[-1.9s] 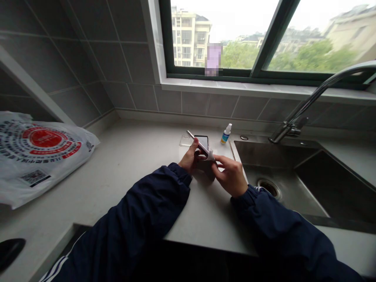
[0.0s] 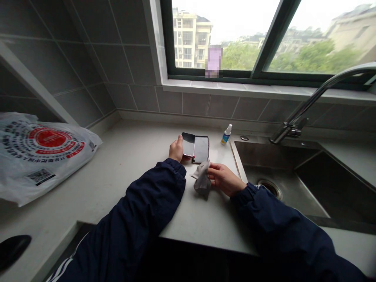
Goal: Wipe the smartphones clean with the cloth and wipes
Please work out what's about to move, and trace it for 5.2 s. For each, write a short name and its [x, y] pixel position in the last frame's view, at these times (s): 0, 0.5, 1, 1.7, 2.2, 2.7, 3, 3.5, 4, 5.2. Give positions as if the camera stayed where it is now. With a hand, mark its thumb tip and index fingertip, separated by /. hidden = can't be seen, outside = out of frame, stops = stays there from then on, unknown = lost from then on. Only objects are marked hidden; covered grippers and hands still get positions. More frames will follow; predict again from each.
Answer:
black smartphone with square corners: [201, 149] [201, 149] [201, 149] [201, 149] [201, 149] [201, 149] [201, 150] [207, 150] [209, 152] [204, 157]
light grey cleaning cloth: [202, 179] [203, 178] [211, 168] [212, 166] [210, 168] [212, 166] [213, 166] [211, 173] [213, 171] [218, 165]
left hand: [182, 135]/[187, 140] [182, 138]/[179, 138] [187, 146]/[181, 139] [193, 147]/[189, 140] [202, 156]/[199, 145] [201, 154]/[199, 145] [200, 153]/[198, 146] [202, 151]/[201, 146] [199, 144]/[196, 139] [195, 144]/[212, 148]
right hand: [202, 170]/[200, 168] [202, 168]/[201, 168] [212, 156]/[210, 159] [215, 154]/[215, 155] [211, 157]/[209, 157] [211, 159]/[209, 156] [210, 160]/[208, 157] [206, 163]/[204, 158] [210, 161]/[208, 159] [217, 153]/[220, 156]

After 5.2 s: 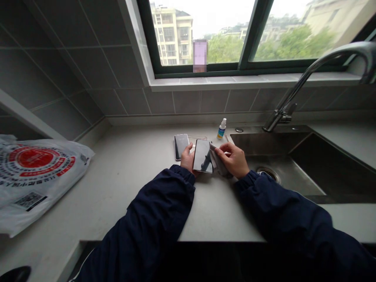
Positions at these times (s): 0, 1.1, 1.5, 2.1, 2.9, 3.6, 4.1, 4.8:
black smartphone with square corners: [203, 156] [206, 161] [209, 162] [207, 161] [207, 152] [208, 163] [207, 160] [204, 156]
light grey cleaning cloth: [218, 161] [206, 148] [218, 143] [204, 147] [201, 158] [212, 144] [210, 154] [210, 156]
left hand: [192, 143]/[210, 145] [194, 143]/[210, 143] [200, 144]/[216, 147] [191, 142]/[212, 141] [187, 141]/[210, 144] [198, 143]/[214, 143] stops
right hand: [215, 149]/[219, 152] [206, 164]/[201, 153] [211, 156]/[210, 140] [205, 168]/[199, 152] [205, 171]/[196, 163] [211, 155]/[209, 142] [212, 157]/[207, 157] [210, 158]/[210, 156]

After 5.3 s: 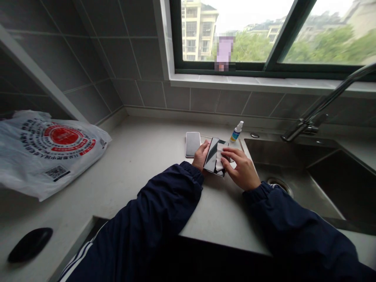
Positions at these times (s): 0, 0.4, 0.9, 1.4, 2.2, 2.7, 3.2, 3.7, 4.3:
black smartphone with square corners: [216, 157] [215, 158] [216, 157] [216, 159] [217, 161] [216, 156] [218, 162] [219, 168] [219, 166]
left hand: [208, 141]/[223, 141] [207, 140]/[224, 142] [206, 141]/[224, 142] [208, 139]/[225, 143] [208, 141]/[226, 144] [205, 140]/[223, 141] [210, 141]/[227, 144] [215, 144]/[230, 147] [209, 142]/[231, 146]
right hand: [222, 159]/[220, 154] [222, 159]/[219, 150] [221, 162]/[214, 160] [223, 157]/[221, 153] [221, 160]/[219, 149] [218, 165]/[212, 157] [225, 157]/[226, 145] [223, 159]/[221, 144] [217, 166]/[212, 154]

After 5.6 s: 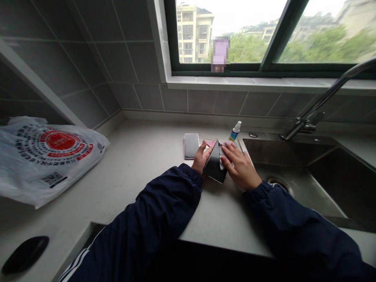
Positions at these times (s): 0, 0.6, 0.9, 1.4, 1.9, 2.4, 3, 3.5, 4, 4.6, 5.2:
black smartphone with square corners: [216, 162] [212, 152] [211, 151] [213, 152] [218, 155] [217, 168] [214, 159] [216, 154] [217, 169] [219, 166] [220, 171]
light grey cleaning cloth: [224, 155] [219, 160] [217, 160] [216, 163] [218, 157] [221, 158] [223, 160] [217, 163] [222, 156] [227, 155] [226, 154]
left hand: [204, 141]/[224, 142] [196, 139]/[217, 139] [195, 139]/[217, 139] [195, 139]/[217, 141] [203, 141]/[222, 141] [210, 144]/[224, 142] [200, 140]/[220, 140] [198, 140]/[217, 142] [209, 143]/[227, 146] [213, 145]/[229, 145] [215, 147]/[233, 150]
right hand: [222, 158]/[220, 146] [221, 166]/[212, 160] [219, 172]/[211, 165] [212, 182]/[202, 168] [212, 172]/[205, 158] [218, 162]/[216, 146] [221, 159]/[215, 151] [213, 175]/[205, 167] [219, 160]/[216, 145] [230, 152]/[230, 141] [229, 152]/[229, 142]

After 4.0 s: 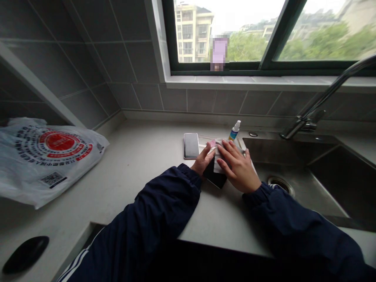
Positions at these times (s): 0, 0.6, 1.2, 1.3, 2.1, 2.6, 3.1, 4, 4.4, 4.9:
black smartphone with square corners: [217, 168] [218, 166] [219, 170] [218, 169] [212, 156] [211, 151] [214, 152] [219, 154] stops
light grey cleaning cloth: [222, 156] [226, 155] [226, 154] [226, 155] [219, 154] [211, 160] [213, 162] stops
left hand: [208, 143]/[227, 145] [213, 144]/[228, 144] [214, 147]/[233, 149] [213, 146]/[230, 147] [201, 140]/[217, 138] [192, 139]/[211, 139] [197, 140]/[215, 141] [204, 140]/[222, 143] [205, 141]/[222, 143] [205, 141]/[225, 146]
right hand: [219, 160]/[215, 145] [229, 152]/[229, 140] [229, 152]/[229, 142] [229, 151]/[229, 141] [220, 159]/[216, 146] [215, 171]/[204, 166] [212, 174]/[203, 164] [211, 176]/[206, 173] [210, 177]/[206, 175] [210, 178]/[206, 170]

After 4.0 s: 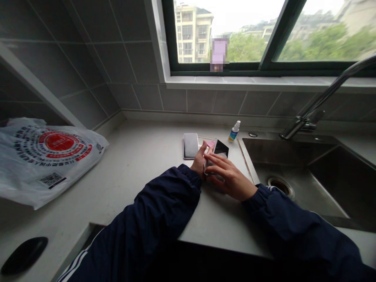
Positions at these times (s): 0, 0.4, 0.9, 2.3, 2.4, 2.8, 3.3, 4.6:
black smartphone with square corners: [219, 154] [219, 155] [220, 155] [219, 163] [219, 164] [216, 168] [219, 163] [222, 156]
light grey cleaning cloth: [213, 162] [212, 164] [213, 165] [212, 160] [214, 157] [221, 153] [212, 155] [212, 162]
left hand: [204, 141]/[222, 143] [204, 142]/[222, 143] [205, 141]/[224, 146] [202, 142]/[225, 147] [203, 142]/[225, 146] [205, 143]/[229, 148] [203, 141]/[224, 145] [201, 142]/[225, 150]
right hand: [210, 177]/[205, 173] [209, 177]/[206, 175] [210, 179]/[205, 171] [214, 169]/[209, 159] [214, 167]/[209, 155] [217, 162]/[218, 146] [212, 170]/[207, 157] [208, 178]/[204, 164]

